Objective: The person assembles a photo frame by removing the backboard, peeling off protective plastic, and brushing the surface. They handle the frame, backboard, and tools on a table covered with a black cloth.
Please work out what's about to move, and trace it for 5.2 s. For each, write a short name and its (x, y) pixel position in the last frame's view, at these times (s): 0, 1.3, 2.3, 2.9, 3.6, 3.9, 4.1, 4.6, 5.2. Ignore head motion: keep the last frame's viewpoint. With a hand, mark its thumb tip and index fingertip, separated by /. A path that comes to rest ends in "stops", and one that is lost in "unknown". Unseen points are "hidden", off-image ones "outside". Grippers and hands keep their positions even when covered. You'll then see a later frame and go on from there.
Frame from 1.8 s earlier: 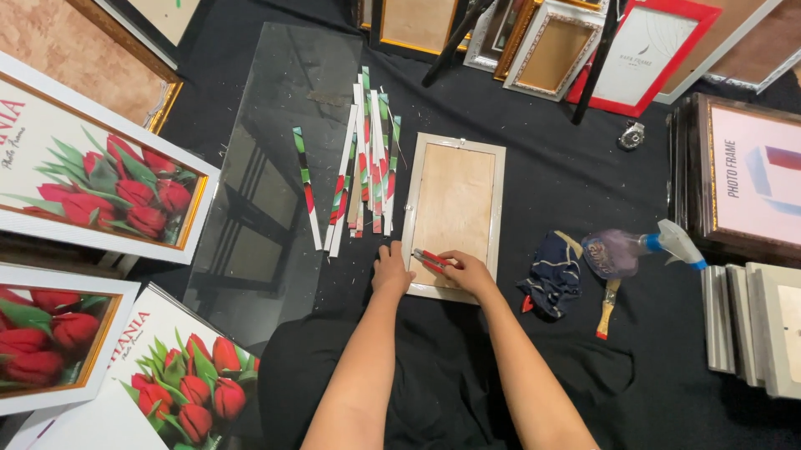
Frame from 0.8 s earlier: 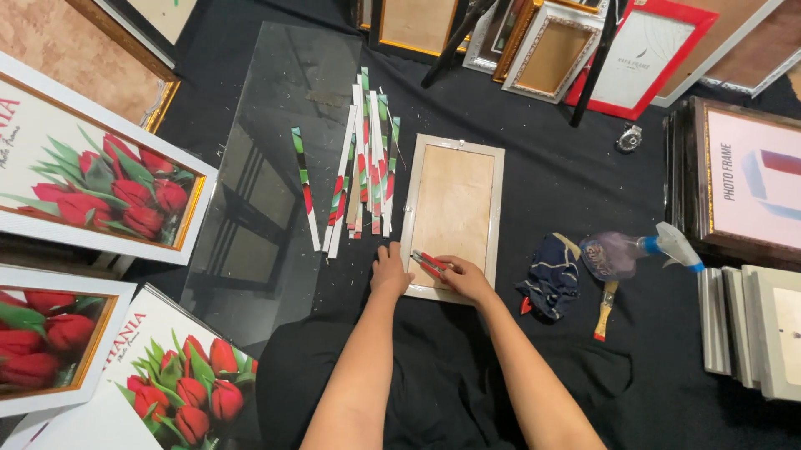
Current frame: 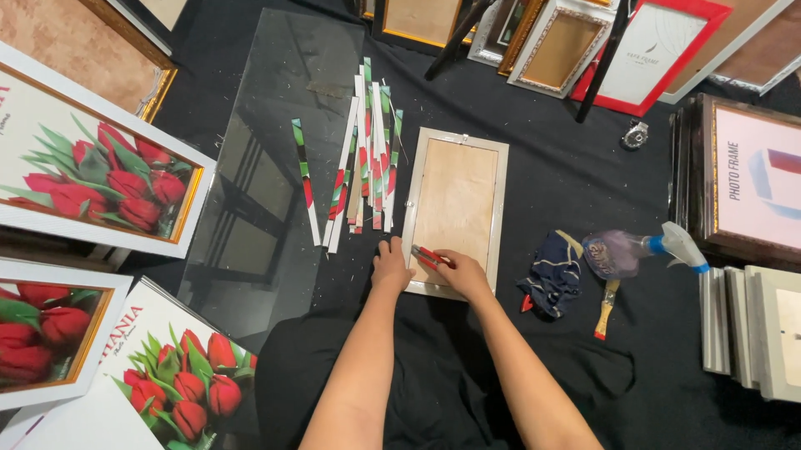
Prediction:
red utility knife: (433, 256) (506, 266) (511, 265) (488, 264) stops
left hand: (413, 268)/(399, 245) (404, 252)/(397, 248) (404, 252)/(394, 244) (452, 289)/(454, 246) (447, 287)/(435, 238) (448, 288)/(426, 236) (449, 288)/(425, 236) (448, 289)/(423, 237) (458, 296)/(485, 265)
right hand: (439, 266)/(432, 253) (509, 276)/(511, 268) (502, 266)/(506, 270) (488, 277)/(492, 274) (496, 283)/(497, 271) (492, 280)/(495, 270) (494, 284)/(496, 270) (494, 277)/(493, 270) (505, 268)/(498, 264)

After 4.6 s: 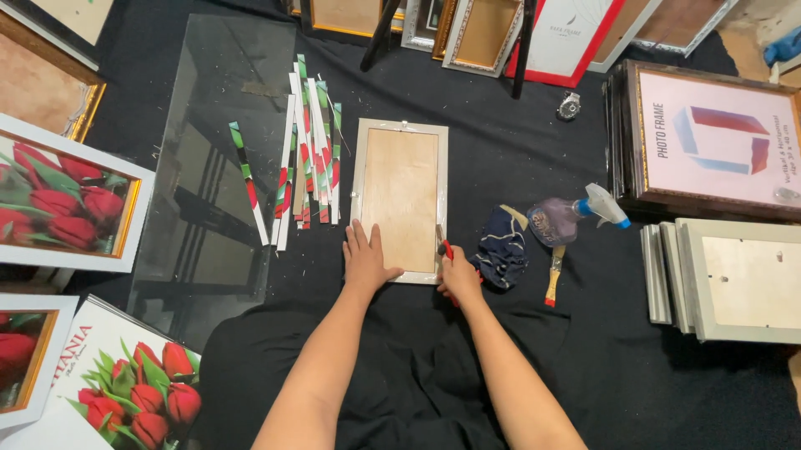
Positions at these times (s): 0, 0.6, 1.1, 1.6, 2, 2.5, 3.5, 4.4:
red utility knife: (447, 249) (448, 245) (452, 240) (453, 241) (452, 247) (465, 230) (458, 235) (458, 235)
wooden backboard: (399, 200) (399, 200) (399, 200) (399, 200) (399, 200) (400, 196) (401, 190) (312, 203)
left hand: (403, 274)/(374, 227) (412, 280)/(434, 247) (420, 266)/(440, 250) (419, 266)/(438, 252) (425, 266)/(434, 259) (435, 255)/(437, 246) (364, 227)/(365, 226) (320, 216)/(312, 208)
right hand: (443, 258)/(444, 251) (455, 248)/(451, 245) (459, 249)/(458, 245) (462, 247)/(460, 242) (464, 246)/(455, 257) (462, 236)/(469, 227) (423, 255)/(425, 234) (434, 261)/(449, 241)

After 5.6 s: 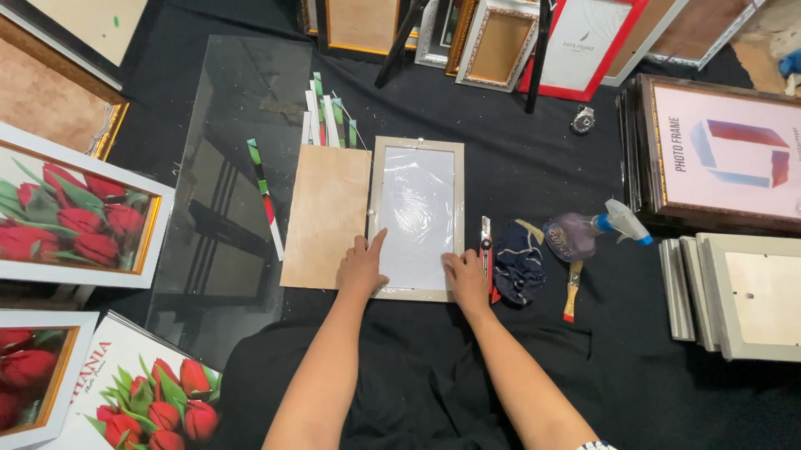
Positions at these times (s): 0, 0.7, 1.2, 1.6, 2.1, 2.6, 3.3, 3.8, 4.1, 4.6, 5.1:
clear plastic film: (417, 215) (410, 202) (424, 112) (409, 97) (416, 96) stops
dark blue cloth: (518, 262) (518, 262) (518, 262) (518, 262) (518, 262) (518, 262) (518, 262) (519, 255) (561, 238) (543, 264) (543, 264)
wide paintbrush with red-tipped handle: (531, 231) (531, 231) (531, 231) (531, 231) (531, 231) (531, 231) (531, 231) (531, 231) (531, 231) (519, 250) (492, 234)
left hand: (388, 281)/(381, 233) (371, 246)/(334, 226) (370, 245)/(333, 225) (372, 245)/(334, 226) (370, 246)/(333, 225) (373, 245)/(336, 226) (372, 247)/(334, 228) (371, 256)/(340, 238) (368, 263)/(337, 243) (367, 264)/(337, 244) (371, 261)/(330, 238)
right hand: (447, 269)/(446, 260) (419, 234)/(425, 199) (445, 126)/(449, 123) (433, 122)/(441, 84) (431, 156)/(426, 142) (478, 214)/(473, 202) (497, 253)/(498, 248) (522, 267)/(532, 249) (555, 258)/(555, 252) (501, 273)/(517, 262) (474, 243)/(496, 234)

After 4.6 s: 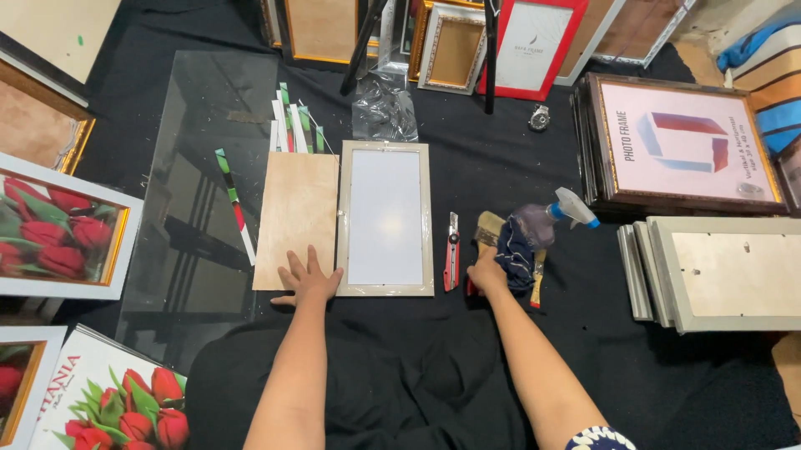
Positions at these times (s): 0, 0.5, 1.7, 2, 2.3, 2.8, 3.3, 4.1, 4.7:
wide paintbrush with red-tipped handle: (484, 245) (451, 228) (374, 262) (407, 238) (432, 220) (439, 213) (383, 218) (389, 188) (368, 155)
right hand: (470, 268)/(486, 257) (436, 239)/(459, 229) (383, 265)/(382, 262) (410, 239)/(414, 242) (433, 228)/(434, 228) (443, 224)/(444, 220) (390, 222)/(391, 219) (397, 179)/(404, 187) (375, 147)/(375, 153)

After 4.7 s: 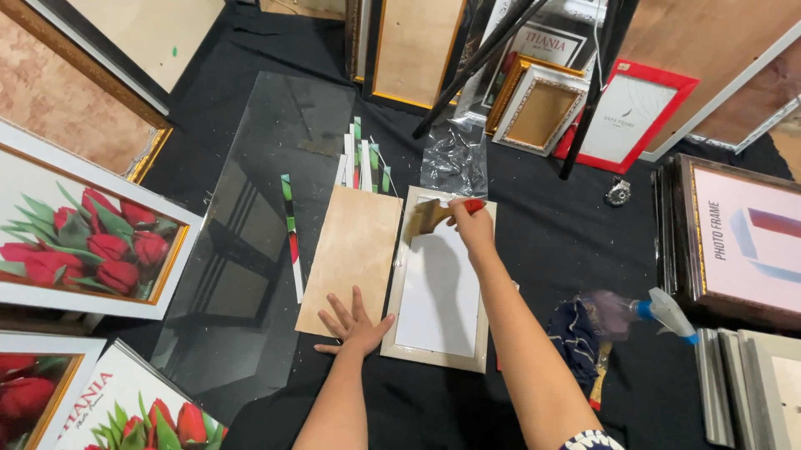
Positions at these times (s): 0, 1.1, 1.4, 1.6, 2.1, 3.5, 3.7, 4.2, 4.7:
wide paintbrush with red-tipped handle: (444, 212) (443, 223) (443, 228) (512, 241) (492, 224) (431, 336) (428, 311) (466, 322) (502, 287)
right hand: (450, 203)/(449, 208) (463, 223)/(455, 225) (463, 226)/(450, 228) (516, 242)/(515, 246) (505, 228)/(503, 231) (440, 315)/(442, 329) (440, 301)/(437, 310) (468, 311)/(474, 309) (500, 292)/(501, 298)

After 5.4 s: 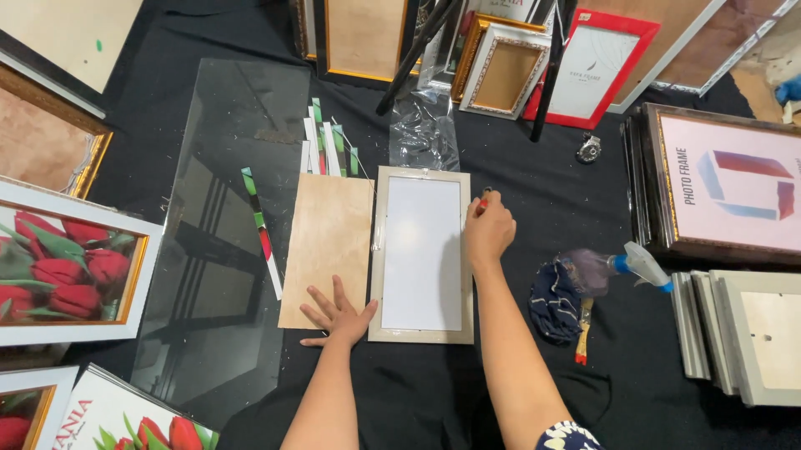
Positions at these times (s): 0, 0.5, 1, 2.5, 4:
wide paintbrush with red-tipped handle: (484, 201) (482, 195) (462, 196) (517, 275) (517, 275)
left hand: (377, 297)/(333, 277) (377, 297)/(333, 278) (376, 296)/(334, 276) (394, 320)/(336, 278) (380, 294)/(332, 276)
right hand: (481, 204)/(482, 207) (480, 196)/(483, 196) (458, 197)/(464, 200) (450, 318)/(461, 276) (448, 294)/(459, 284)

